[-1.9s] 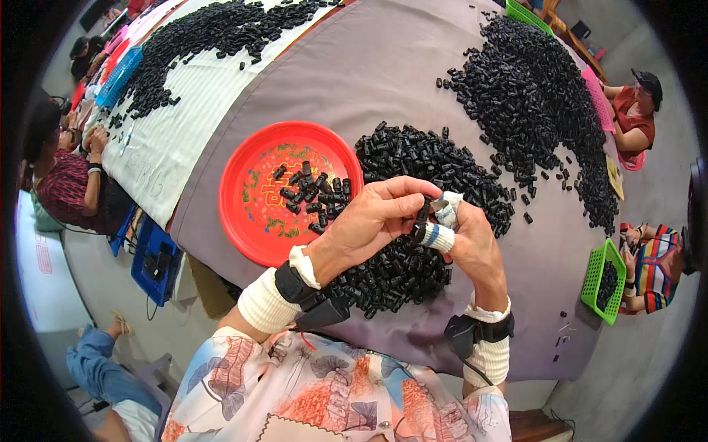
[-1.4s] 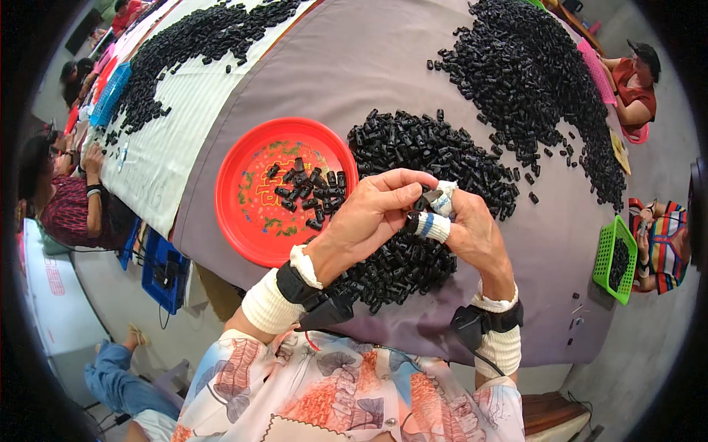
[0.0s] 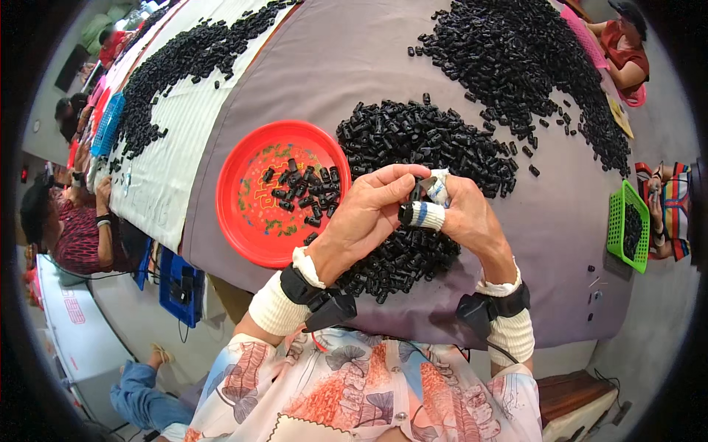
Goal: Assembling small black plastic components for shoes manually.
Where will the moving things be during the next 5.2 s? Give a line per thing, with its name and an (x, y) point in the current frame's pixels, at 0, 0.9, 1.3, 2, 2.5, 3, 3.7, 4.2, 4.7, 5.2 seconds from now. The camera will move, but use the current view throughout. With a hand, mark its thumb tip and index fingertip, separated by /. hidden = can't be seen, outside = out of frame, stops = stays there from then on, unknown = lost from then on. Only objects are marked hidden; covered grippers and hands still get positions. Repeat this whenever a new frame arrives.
small metal trimming blade: (427, 183) (421, 193) (439, 188) (440, 187) (443, 193) (431, 192) (405, 188) (410, 181) (412, 179) (408, 187)
small black plastic component: (416, 190) (412, 199) (413, 190) (420, 192) (423, 199) (419, 200) (381, 196) (400, 190) stops
left hand: (406, 174)/(424, 170) (407, 177)/(422, 175) (400, 175)/(416, 171) (404, 181)/(416, 176) (408, 191)/(420, 182) (395, 195)/(407, 183) (366, 191)/(384, 174) (386, 185)/(401, 168) (388, 175)/(404, 166) (390, 176)/(405, 170)
right hand: (405, 211)/(427, 205) (406, 216)/(423, 208) (415, 214)/(428, 201) (414, 209)/(422, 204) (416, 210)/(421, 216) (401, 212)/(416, 212) (376, 220)/(396, 210) (386, 215)/(410, 201) stops

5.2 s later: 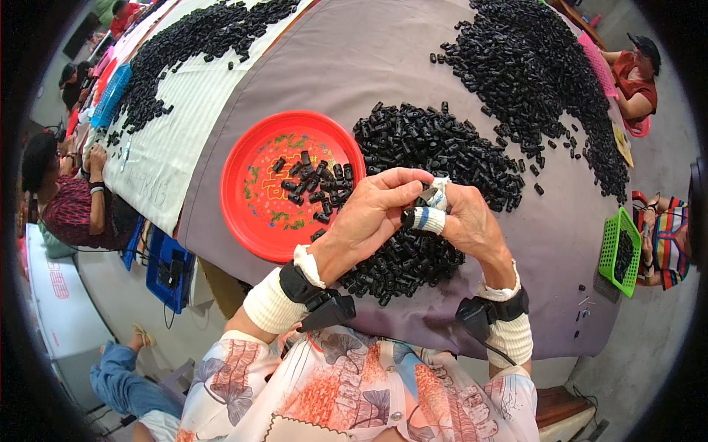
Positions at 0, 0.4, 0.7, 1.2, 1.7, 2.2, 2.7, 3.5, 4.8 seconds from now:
small metal trimming blade: (428, 193) (437, 187) (438, 197) (435, 196) (437, 193) (469, 181) (471, 210) (451, 184) (445, 181)
small black plastic component: hidden hidden hidden hidden hidden hidden hidden (432, 202) (428, 185)
left hand: (414, 181)/(428, 177) (421, 178)/(435, 175) (422, 179)/(436, 176) (420, 180)/(434, 175) (419, 183)/(433, 178) (332, 176)/(337, 166) (406, 239)/(406, 228) (423, 209)/(425, 199) (417, 175)/(433, 165)
right hand: (408, 218)/(428, 210) (414, 217)/(430, 206) (417, 221)/(433, 214) (415, 220)/(434, 213) (416, 220)/(434, 210) (465, 195)/(467, 210) (469, 223)/(468, 230) (438, 198)/(439, 193) (414, 212)/(430, 194)

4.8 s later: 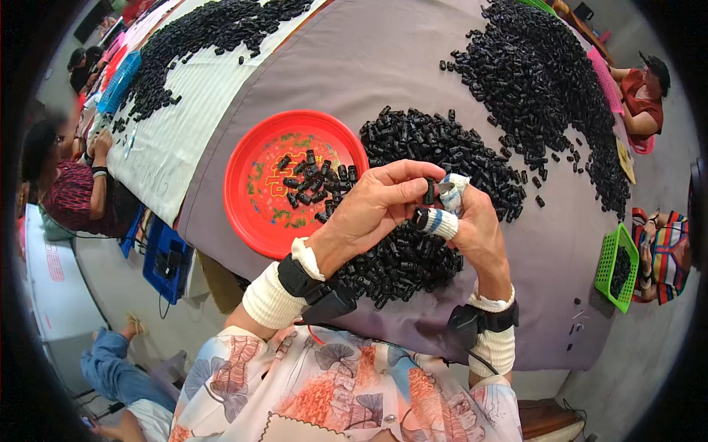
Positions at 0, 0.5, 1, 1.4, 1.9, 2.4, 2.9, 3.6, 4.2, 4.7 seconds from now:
small metal trimming blade: (446, 188) (440, 197) (458, 191) (464, 195) (469, 199) (458, 202) stops
small black plastic component: (429, 191) (431, 200) (435, 193) (438, 197) (442, 200) (441, 201) (441, 206) (439, 207) (439, 210) (436, 201)
left hand: (419, 181)/(435, 172) (428, 185)/(441, 178) (423, 181)/(436, 174) (429, 184)/(441, 178) (432, 185)/(442, 182) (434, 186)/(450, 184) (437, 188)/(450, 186) (436, 187)/(449, 188) (438, 190)/(448, 191) (430, 186)/(443, 185)
right hand: (414, 217)/(430, 200) (417, 224)/(429, 208) (430, 213)/(445, 206) (433, 216)/(443, 210) (438, 212)/(445, 211) (431, 221)/(439, 212) (424, 224)/(440, 217) (423, 224)/(432, 215) stops

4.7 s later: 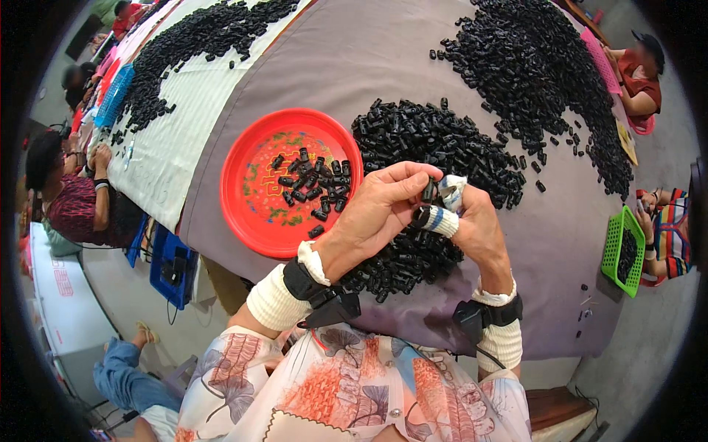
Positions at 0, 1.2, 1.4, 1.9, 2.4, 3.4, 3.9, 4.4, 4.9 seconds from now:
small metal trimming blade: (448, 191) (411, 190) (406, 190) (401, 200) (467, 185) (467, 199) (435, 186) (443, 175) (448, 173)
small black plastic component: (429, 190) (383, 188) (391, 194) (393, 206) (290, 224) stops
left hand: (421, 175)/(435, 174) (369, 171)/(386, 167) (382, 177)/(398, 175) (389, 181)/(401, 180) (392, 216)/(395, 208) (413, 210)/(416, 199) (403, 177)/(412, 170) (403, 176)/(417, 167) (393, 165)/(410, 163)
right hand: (414, 217)/(428, 205) (387, 220)/(405, 203) (380, 221)/(401, 199) (383, 226)/(401, 207) (461, 192)/(467, 208) (464, 210)/(461, 216) (411, 209)/(420, 197) (413, 199)/(423, 180) (421, 192)/(427, 186)

